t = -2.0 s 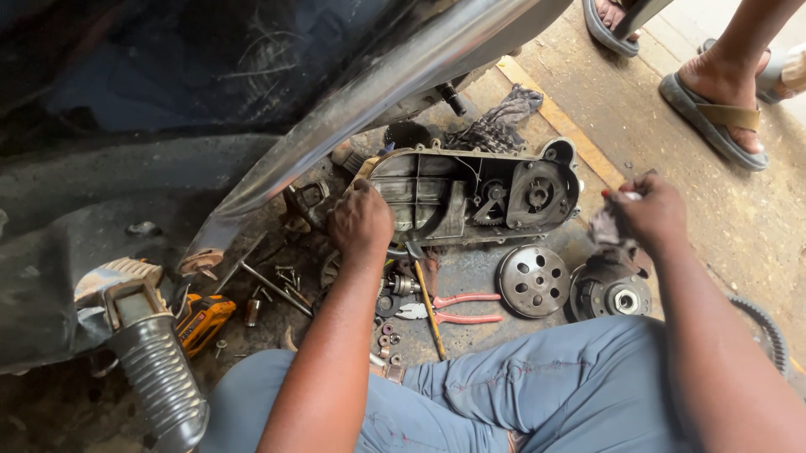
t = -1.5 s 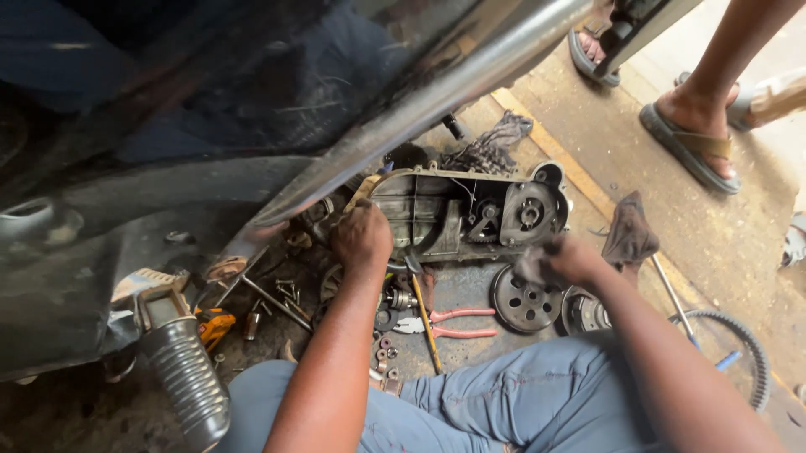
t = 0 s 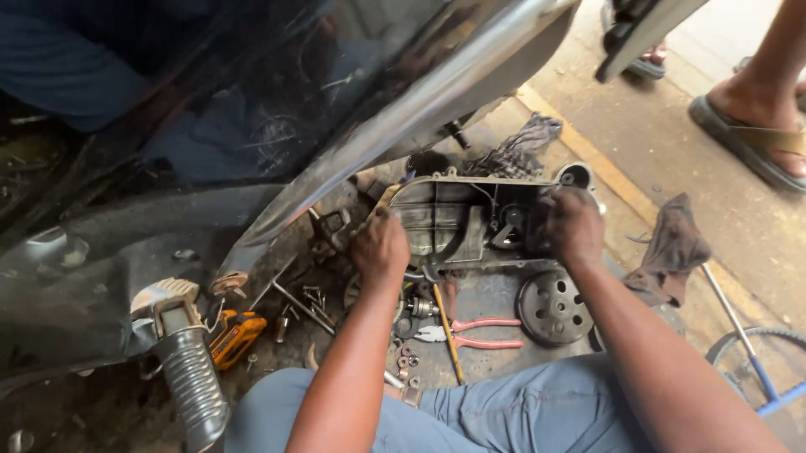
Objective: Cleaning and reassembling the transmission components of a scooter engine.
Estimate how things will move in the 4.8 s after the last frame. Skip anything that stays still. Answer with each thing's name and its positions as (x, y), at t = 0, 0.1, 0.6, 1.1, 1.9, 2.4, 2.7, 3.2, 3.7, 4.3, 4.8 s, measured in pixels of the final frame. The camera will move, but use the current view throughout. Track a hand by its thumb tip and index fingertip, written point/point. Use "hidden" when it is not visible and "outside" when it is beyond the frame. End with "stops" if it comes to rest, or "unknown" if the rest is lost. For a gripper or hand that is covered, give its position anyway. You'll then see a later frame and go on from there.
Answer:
grey patterned cleaning rag: (547, 208) (540, 207) (567, 228) (564, 217) (534, 260) (610, 265) (553, 230) (523, 244) (568, 250) (565, 264) (525, 257)
metal transmission cover: (485, 223) (483, 224) (488, 227) (490, 235) (489, 240) (483, 233) (482, 233) (489, 226) (489, 228) (490, 233) (488, 235)
left hand: (388, 220)/(381, 218) (387, 221)/(383, 222) (395, 219)/(387, 216) (398, 235)/(390, 227) (394, 227)/(393, 231) (386, 229)/(378, 221) (388, 221)/(382, 220) (389, 218)/(381, 215) (393, 219)/(387, 219) (390, 220)/(386, 222) (391, 218)/(389, 226)
right hand: (555, 205)/(552, 194) (540, 207)/(540, 192) (570, 237)/(569, 221) (563, 244)/(571, 208) (537, 259)/(545, 261) (610, 275)/(607, 255) (553, 241)/(564, 233) (538, 252)/(535, 241) (565, 246)/(574, 234) (563, 261)/(575, 254) (535, 261)/(542, 251)

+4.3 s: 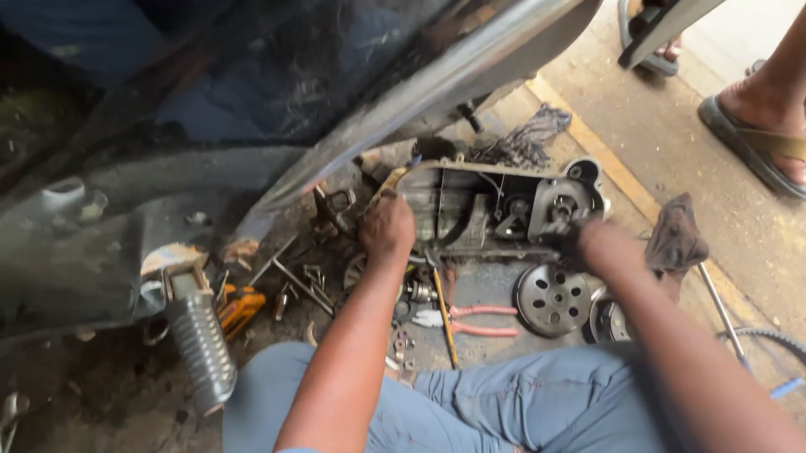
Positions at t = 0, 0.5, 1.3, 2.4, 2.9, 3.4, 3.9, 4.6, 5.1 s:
grey patterned cleaning rag: (569, 242) (528, 235) (564, 206) (504, 200) (503, 204) (494, 198) (515, 218) (499, 238) (471, 223)
left hand: (393, 198)/(389, 200) (394, 196)/(392, 205) (402, 201)/(395, 207) (421, 214)/(402, 206) (406, 204)/(396, 204) (399, 205)/(391, 207) (396, 198)/(385, 200) (396, 200)/(386, 201) (404, 204)/(399, 208)
right hand: (566, 238)/(580, 231) (539, 239)/(546, 229) (577, 214)/(571, 206) (494, 203)/(504, 207) (497, 216)/(506, 210) (487, 216)/(497, 206) (521, 217)/(527, 214) (502, 236)/(517, 236) (470, 257)/(464, 233)

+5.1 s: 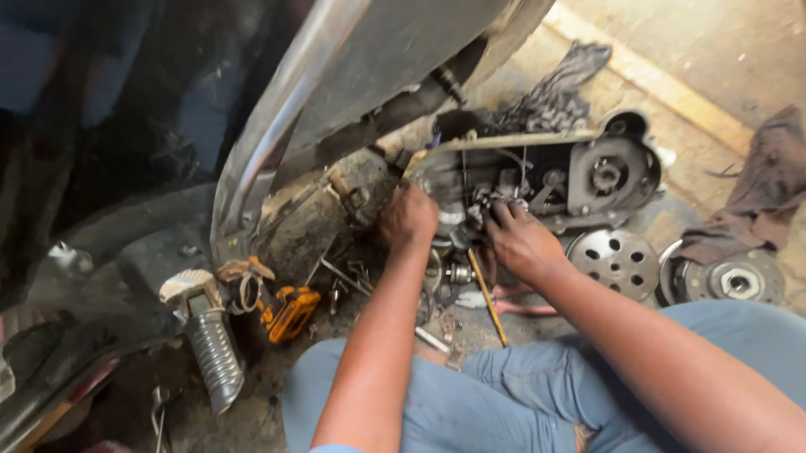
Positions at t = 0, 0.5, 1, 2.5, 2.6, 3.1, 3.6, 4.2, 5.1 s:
grey patterned cleaning rag: (494, 205) (454, 210) (598, 237) (466, 210) (462, 210) (438, 197) (459, 186) (462, 200) (451, 180)
metal transmission cover: (531, 184) (532, 173) (531, 190) (545, 171) (542, 175) (550, 188) stops
left hand: (419, 197)/(418, 201) (421, 196)/(421, 201) (418, 190)/(411, 185) (422, 193)/(414, 186) (423, 190)/(415, 183) (423, 197)/(419, 195) (426, 189)/(422, 185) (430, 189)/(423, 190) (434, 196)/(429, 188)
right hand: (496, 241)/(488, 217) (480, 234)/(470, 225) (599, 226)/(605, 221) (472, 213)/(472, 212) (456, 225)/(448, 213) (440, 212)/(439, 200) (468, 184)/(468, 174) (482, 225)/(480, 217) (445, 184)/(459, 180)

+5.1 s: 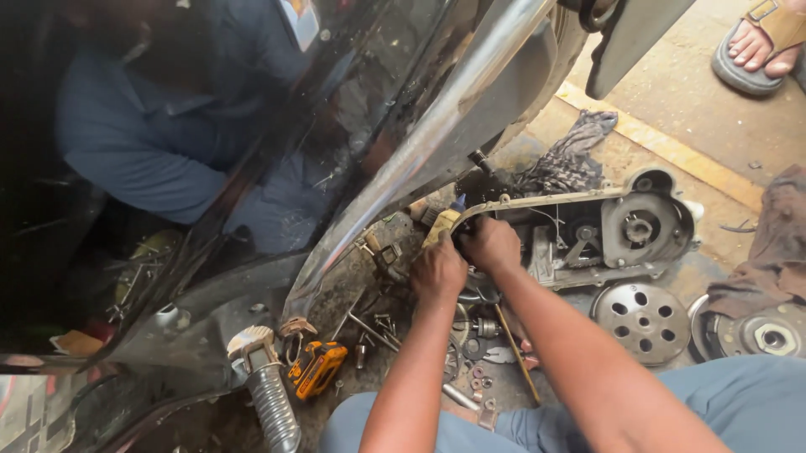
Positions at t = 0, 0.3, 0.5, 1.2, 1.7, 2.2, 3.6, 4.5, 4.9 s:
grey patterned cleaning rag: (466, 232) (489, 226) (477, 230) (470, 244) (508, 250) (581, 275) (582, 198) (627, 158) (624, 175)
metal transmission cover: (567, 239) (572, 234) (569, 232) (558, 236) (553, 243) (541, 238) (540, 233) (534, 234) (534, 231)
left hand: (452, 248)/(446, 240) (452, 247)/(446, 235) (450, 248)/(443, 234) (447, 248)/(441, 240) (444, 247)/(437, 237) (444, 236)/(433, 240) (440, 242)/(427, 227) (432, 243)/(421, 232) (430, 243)/(422, 235)
right hand: (461, 236)/(474, 232) (516, 211)/(517, 220) (484, 214)/(490, 217) (472, 252)/(483, 238) (495, 247)/(510, 249) (565, 255)/(565, 228) (578, 193)/(589, 181) (626, 158)/(647, 152) (629, 188)/(628, 169)

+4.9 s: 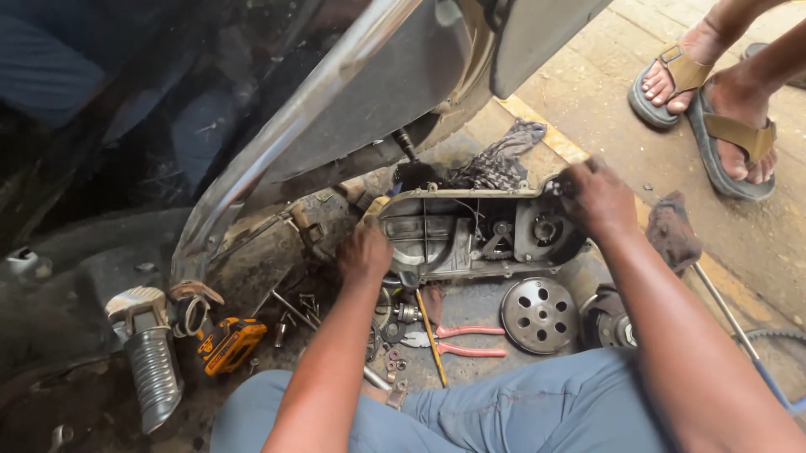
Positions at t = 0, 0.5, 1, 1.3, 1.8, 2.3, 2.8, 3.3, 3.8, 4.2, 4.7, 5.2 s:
grey patterned cleaning rag: (559, 189) (560, 176) (565, 190) (581, 221) (594, 204) (562, 178) (551, 185) (560, 238) (555, 182) (545, 203) (531, 206) (638, 195)
right hand: (562, 201)/(563, 184) (564, 178)/(587, 173) (575, 191)/(589, 192) (594, 216)/(608, 209) (597, 194)/(604, 181) (568, 182)/(573, 177) (556, 194)/(569, 190) (556, 220)/(578, 228) (542, 179)/(556, 182) (537, 204)/(549, 204) (536, 194)/(543, 197) (637, 178)/(625, 163)

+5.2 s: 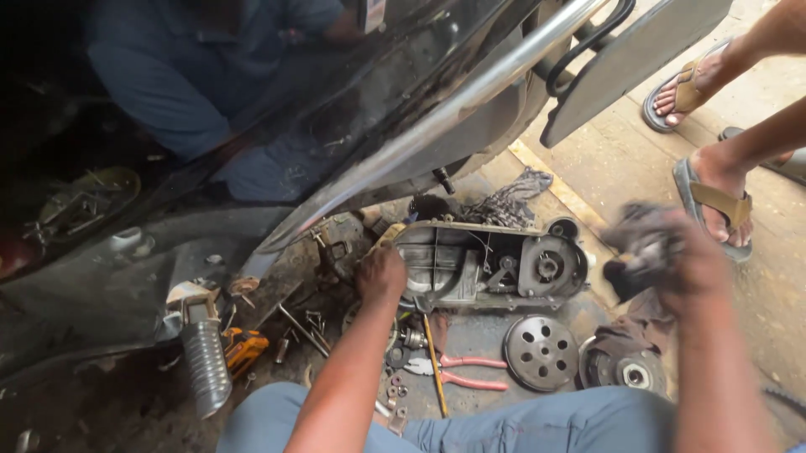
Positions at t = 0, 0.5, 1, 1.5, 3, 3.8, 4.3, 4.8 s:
grey patterned cleaning rag: (640, 245) (543, 244) (535, 238) (537, 249) (532, 291) (562, 275) (541, 285) (643, 265)
left hand: (390, 254)/(389, 252) (389, 252)/(385, 251) (388, 253)/(381, 249) (389, 254)/(386, 250) (393, 254)/(388, 251) (398, 240)/(395, 242) stops
right hand: (640, 230)/(629, 215) (535, 255)/(547, 235) (538, 266)/(532, 234) (541, 265)/(530, 244) (533, 291)/(543, 290) (562, 278)/(568, 279) (537, 287)/(549, 286) (648, 258)/(652, 247)

